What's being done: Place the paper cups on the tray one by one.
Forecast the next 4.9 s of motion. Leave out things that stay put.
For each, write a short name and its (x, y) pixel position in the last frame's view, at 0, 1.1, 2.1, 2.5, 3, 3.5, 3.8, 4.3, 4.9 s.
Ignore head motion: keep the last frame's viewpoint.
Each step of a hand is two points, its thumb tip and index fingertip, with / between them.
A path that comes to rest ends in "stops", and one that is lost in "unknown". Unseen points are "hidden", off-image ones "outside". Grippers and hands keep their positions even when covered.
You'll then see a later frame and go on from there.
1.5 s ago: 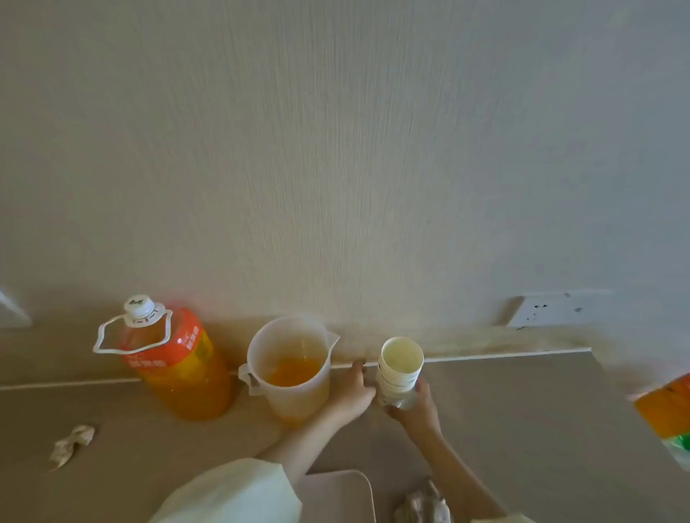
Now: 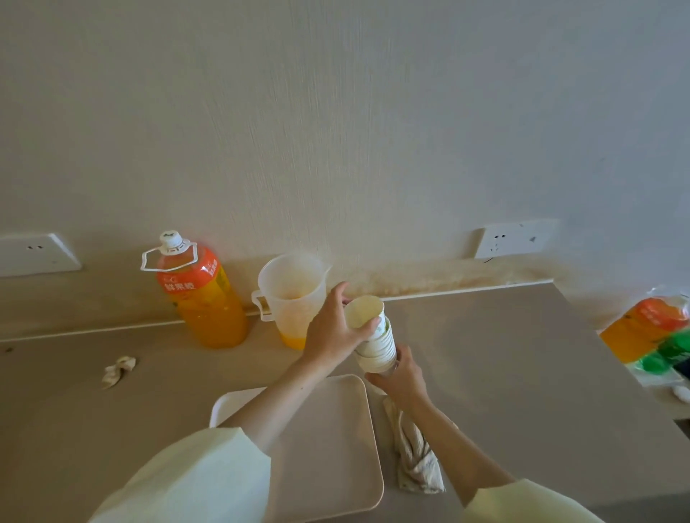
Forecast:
stack of paper cups: (374, 345) (403, 367) (400, 371) (393, 370) (389, 372) (384, 402) (378, 406) (375, 404) (374, 401)
white paper cup with green print: (367, 318) (345, 382) (338, 386) stops
white paper cup with green print: hidden hidden (401, 361) (394, 359) (341, 340) (287, 402) (292, 401) (297, 395) (299, 393)
left hand: (380, 317)/(346, 279) (355, 391)/(331, 352) (410, 373)/(382, 327) (401, 368)/(375, 326) (340, 335)/(311, 303) (302, 409)/(280, 368) (308, 410)/(288, 369) (313, 404)/(294, 370) (308, 411)/(289, 365)
right hand: (364, 372)/(387, 353) (391, 396)/(416, 379) (387, 398)/(411, 377) (384, 399)/(405, 376) (377, 402)/(404, 383) (364, 439)/(401, 396) (355, 442)/(393, 404) (363, 443)/(390, 405) (364, 439)/(391, 406)

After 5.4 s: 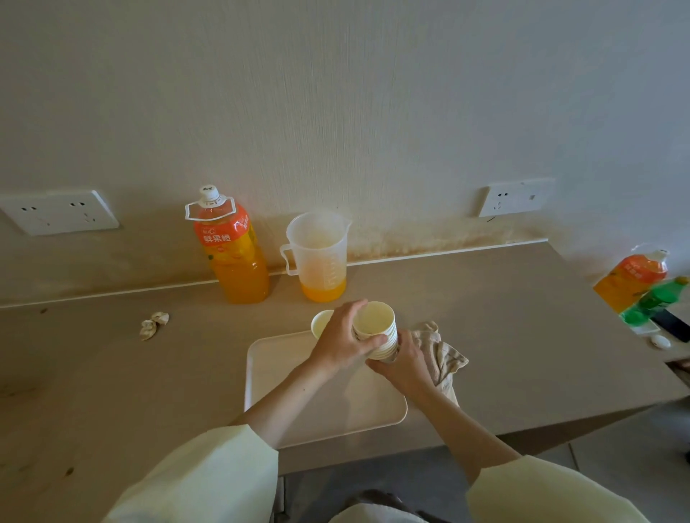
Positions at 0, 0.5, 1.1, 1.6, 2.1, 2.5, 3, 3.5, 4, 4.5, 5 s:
stack of paper cups: (378, 333) (367, 333) (340, 347) (349, 351) (356, 358) (349, 359) (346, 360) (340, 351) (338, 354) (336, 365) (327, 361)
white paper cup with green print: (374, 321) (360, 323) (322, 331) (275, 324) (289, 338) (291, 334) (291, 335) (285, 339) stops
white paper cup with green print: hidden hidden hidden hidden hidden hidden hidden hidden (333, 348) (317, 337) (247, 343)
left hand: (386, 335)/(368, 298) (376, 336)/(354, 292) (341, 338)/(316, 296) (285, 313)/(256, 290) (303, 347)/(278, 314) (304, 345)/(281, 312) (306, 360)/(278, 310) (327, 341)/(311, 318) (350, 373)/(328, 320) (321, 333)/(307, 309) (259, 346)/(235, 325)
right hand: (368, 360)/(390, 337) (358, 365)/(378, 337) (334, 376)/(349, 340) (344, 383)/(359, 343) (349, 390)/(367, 356) (346, 390)/(361, 354) (340, 391)/(357, 354) (332, 380)/(349, 348) (329, 384)/(343, 344) (330, 389)/(342, 354) (322, 389)/(334, 351)

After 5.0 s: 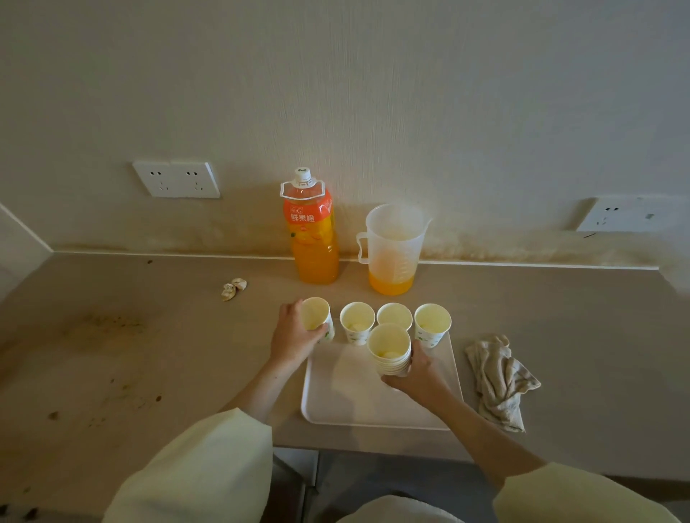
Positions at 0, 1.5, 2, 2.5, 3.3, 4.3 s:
stack of paper cups: (390, 352) (395, 358) (407, 357) (404, 357) (466, 355) (470, 356)
white paper cup with green print: (394, 318) (394, 318) (394, 318) (394, 318) (394, 318) (409, 320)
left hand: (328, 324)/(308, 301) (364, 340)/(342, 290) (367, 332)/(351, 289) (359, 341)/(327, 284) (443, 343)/(431, 291) (419, 343)/(408, 283)
right hand: (383, 378)/(398, 343) (385, 383)/(403, 345) (396, 382)/(415, 342) (393, 384)/(413, 344) (456, 384)/(481, 349) (459, 382)/(484, 348)

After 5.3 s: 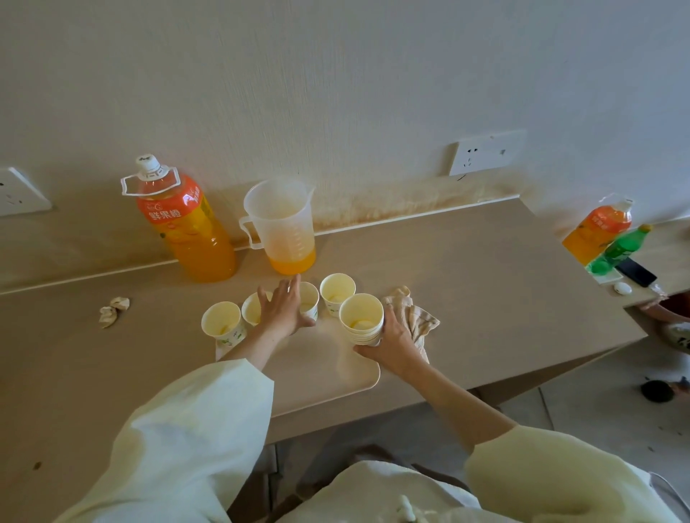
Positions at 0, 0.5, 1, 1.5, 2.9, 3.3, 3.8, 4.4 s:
stack of paper cups: (362, 320) (349, 321) (347, 322) (336, 325) (401, 326) (396, 328) stops
left hand: (316, 317)/(295, 271) (279, 324)/(261, 287) (278, 320)/(258, 284) (332, 312)/(312, 280) (365, 336)/(324, 290) (368, 339)/(328, 290) (369, 339)/(330, 295) (410, 332)/(384, 291)
right hand: (356, 349)/(375, 311) (341, 350)/(364, 315) (341, 351)/(362, 319) (330, 355)/(349, 319) (386, 351)/(417, 310) (380, 348)/(411, 305) (379, 347)/(408, 305) (373, 345)/(401, 302)

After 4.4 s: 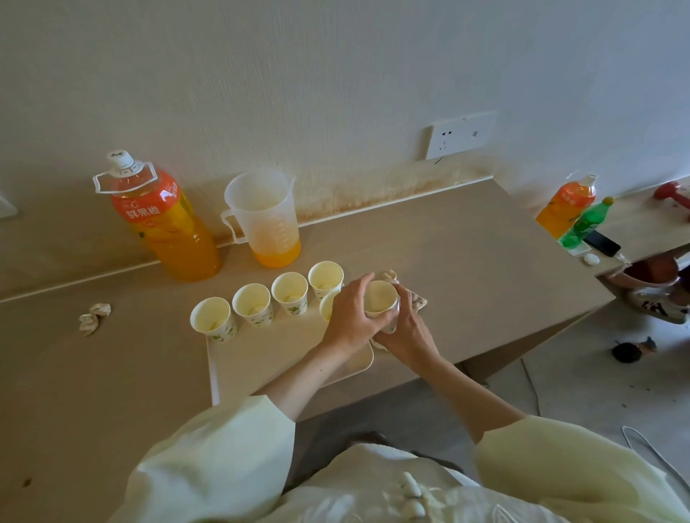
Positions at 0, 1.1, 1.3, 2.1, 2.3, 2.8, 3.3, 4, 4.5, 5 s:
stack of paper cups: (383, 311) (338, 333) (340, 334) (341, 356) (353, 348) (365, 345) (361, 344) stops
white paper cup with green print: (378, 299) (323, 322) (325, 322) (305, 326) (279, 325) (299, 333) (304, 324) stops
left hand: (400, 309)/(373, 274) (339, 313)/(307, 293) (340, 316)/(307, 292) (294, 302)/(268, 304) (279, 308)/(247, 308) (318, 328)/(287, 314) (323, 322)/(290, 304) (319, 323)/(289, 304) (324, 324)/(287, 303) (317, 317)/(280, 305)
right hand: (365, 327)/(389, 283) (315, 357)/(337, 306) (318, 359)/(338, 302) (333, 377)/(344, 321) (345, 371)/(360, 315) (356, 371)/(369, 316) (353, 371)/(366, 316) stops

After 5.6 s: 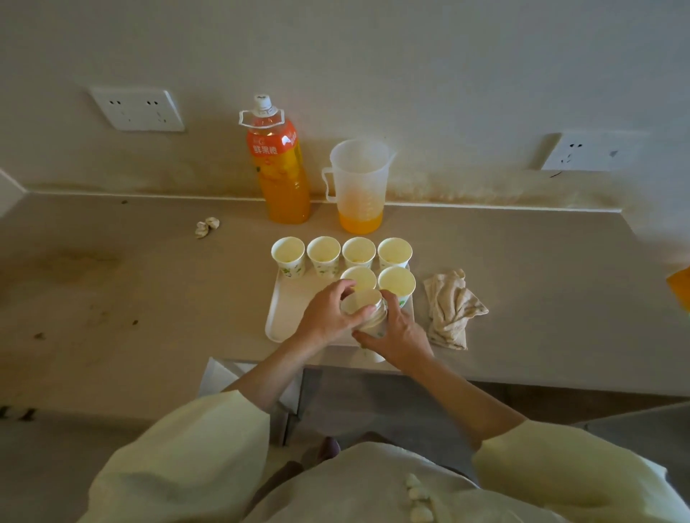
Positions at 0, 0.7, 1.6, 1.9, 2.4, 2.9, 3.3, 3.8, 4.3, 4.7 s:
stack of paper cups: (372, 321) (359, 321) (367, 320) (364, 320) (368, 320) (364, 320) (354, 319) (333, 327) (341, 327) (347, 324)
white paper cup with green print: (362, 306) (304, 288) (322, 285) (325, 285) (322, 284) (323, 282) (317, 284) stops
white paper cup with green print: hidden hidden hidden hidden hidden hidden (345, 304) (322, 314) (270, 294) (283, 288)
left hand: (375, 307)/(358, 283) (309, 275)/(289, 267) (333, 288)/(313, 261) (337, 289)/(315, 264) (334, 286)/(312, 262) (337, 273)/(321, 265) (358, 308)/(343, 281) (336, 309)/(314, 293) (267, 277)/(246, 278) (292, 292)/(274, 267)
right hand: (355, 333)/(380, 290) (345, 336)/(369, 289) (352, 338)/(378, 296) (350, 338)/(375, 298) (353, 338)/(379, 297) (351, 338)/(375, 297) (336, 330)/(359, 292) (315, 340)/(334, 296) (326, 343)/(345, 302) (333, 340)/(353, 296)

